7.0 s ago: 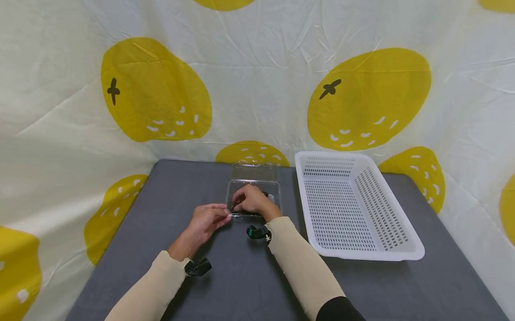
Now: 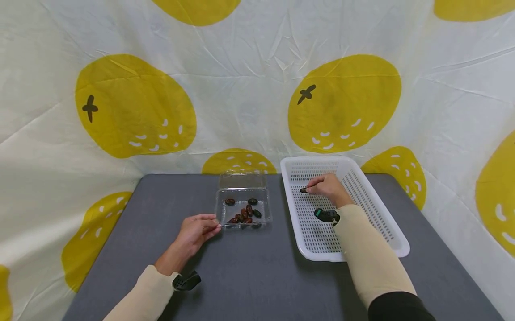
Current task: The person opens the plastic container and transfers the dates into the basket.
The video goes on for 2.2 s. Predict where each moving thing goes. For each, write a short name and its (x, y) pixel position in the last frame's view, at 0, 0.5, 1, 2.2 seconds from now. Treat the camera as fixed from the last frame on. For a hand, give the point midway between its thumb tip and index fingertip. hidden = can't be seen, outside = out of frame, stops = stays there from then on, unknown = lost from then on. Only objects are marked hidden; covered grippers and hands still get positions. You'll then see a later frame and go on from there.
dark brown date: (303, 191) (302, 196) (307, 201) hidden
right hand: (312, 190) (311, 195) (312, 192) (280, 174)

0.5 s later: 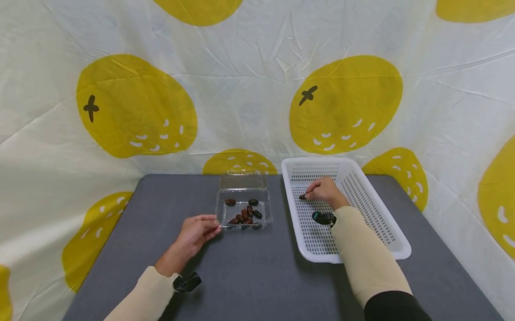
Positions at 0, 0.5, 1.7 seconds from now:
right hand: (312, 196) (313, 193) (280, 175)

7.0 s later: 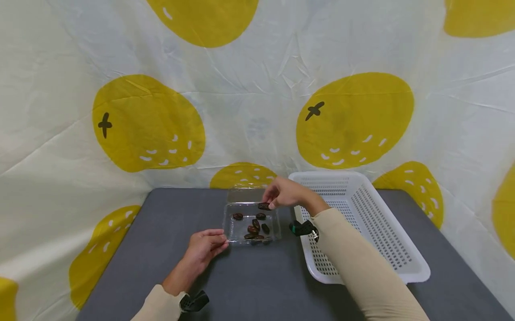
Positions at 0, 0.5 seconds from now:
dark brown date: (264, 206) (282, 203)
right hand: (272, 207) (290, 205)

